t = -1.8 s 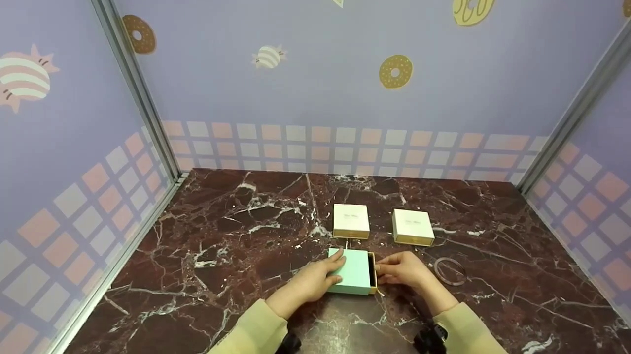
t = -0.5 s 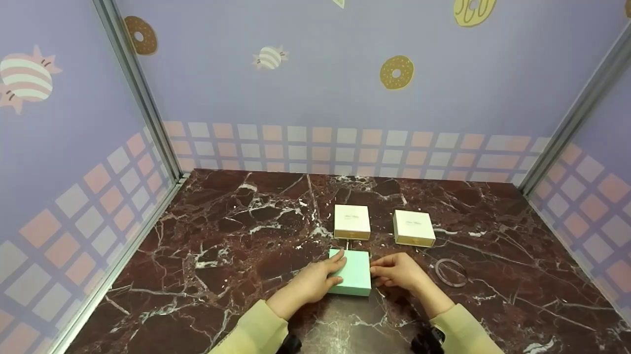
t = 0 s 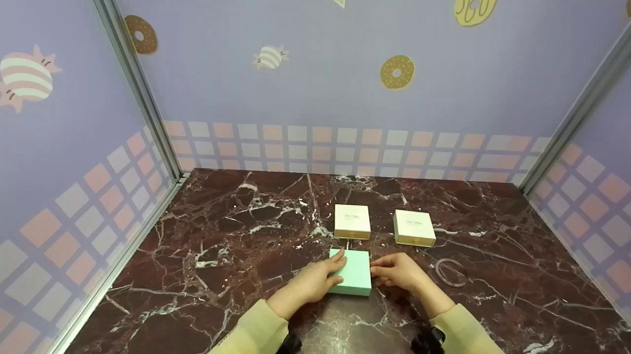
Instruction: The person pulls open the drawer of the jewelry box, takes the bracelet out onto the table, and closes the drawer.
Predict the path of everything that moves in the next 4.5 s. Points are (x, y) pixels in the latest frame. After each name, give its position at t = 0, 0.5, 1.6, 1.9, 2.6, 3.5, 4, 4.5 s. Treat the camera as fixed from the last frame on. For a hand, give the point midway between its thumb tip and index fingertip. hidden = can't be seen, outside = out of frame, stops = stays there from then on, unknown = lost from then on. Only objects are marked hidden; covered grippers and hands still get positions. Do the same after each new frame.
left hand: (342, 264) (342, 264) (337, 264) (331, 260) (324, 254) (328, 257) (328, 257) (323, 255)
right hand: (365, 265) (368, 261) (360, 250) (362, 256) (362, 267) (363, 266) (362, 265) (357, 262)

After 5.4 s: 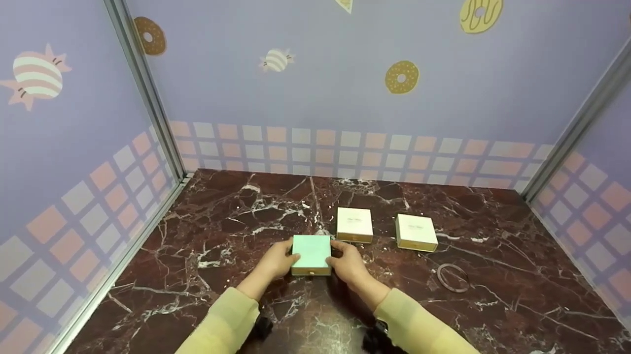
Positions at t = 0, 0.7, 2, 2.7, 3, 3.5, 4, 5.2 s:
mint green jewelry box: (312, 254) (299, 233) stops
cream white jewelry box: (354, 224) (354, 224) (354, 224) (354, 224) (354, 224) (353, 224) (353, 224) (355, 241)
left hand: (293, 240) (281, 222) (279, 214) (312, 194) (326, 198) (336, 208) (336, 213) (336, 229)
right hand: (326, 245) (313, 225) (312, 219) (346, 198) (362, 200) (368, 211) (366, 215) (367, 231)

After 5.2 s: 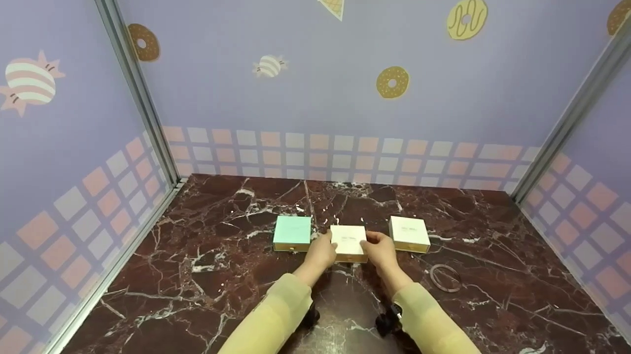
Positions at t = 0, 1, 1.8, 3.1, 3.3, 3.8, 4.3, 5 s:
cream white jewelry box: (348, 243) (349, 262) (349, 272) stops
left hand: (330, 232) (330, 250) (331, 261) stops
right hand: (360, 233) (361, 252) (361, 264) (368, 275) (365, 283) (362, 278) (361, 272) (363, 268)

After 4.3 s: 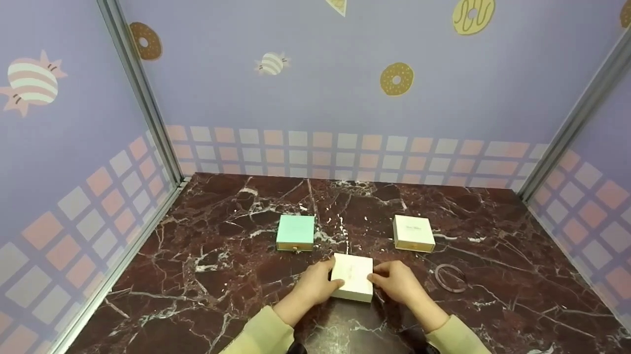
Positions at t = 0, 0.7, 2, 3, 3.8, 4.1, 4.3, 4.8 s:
right hand: (365, 272) (366, 268) (370, 266) (370, 274) (372, 275) (374, 275) stops

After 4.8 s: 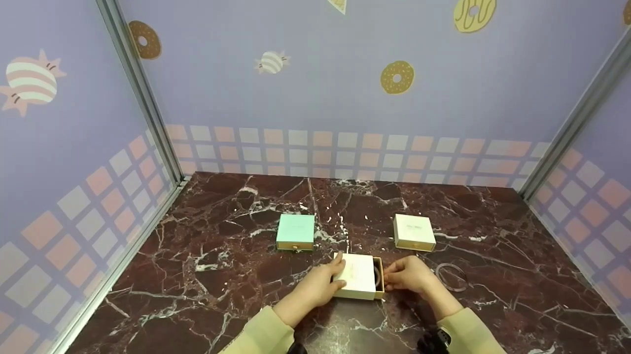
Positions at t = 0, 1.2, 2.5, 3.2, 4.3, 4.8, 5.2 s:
right hand: (379, 276) (388, 276) (401, 278) (404, 279) (405, 271) (396, 252) (386, 257)

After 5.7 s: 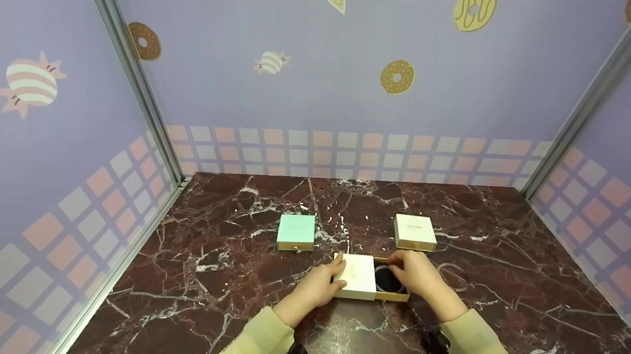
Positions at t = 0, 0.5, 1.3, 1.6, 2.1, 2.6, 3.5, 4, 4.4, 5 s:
translucent pale bangle bracelet: (389, 278) (390, 277) (392, 277) (393, 277) (393, 276) (393, 276) (402, 266) (425, 264) (445, 267) (478, 271)
right hand: (386, 262) (388, 256) (387, 258) (389, 258) (392, 257) (393, 257) (404, 249) (427, 249) (445, 252) (478, 260)

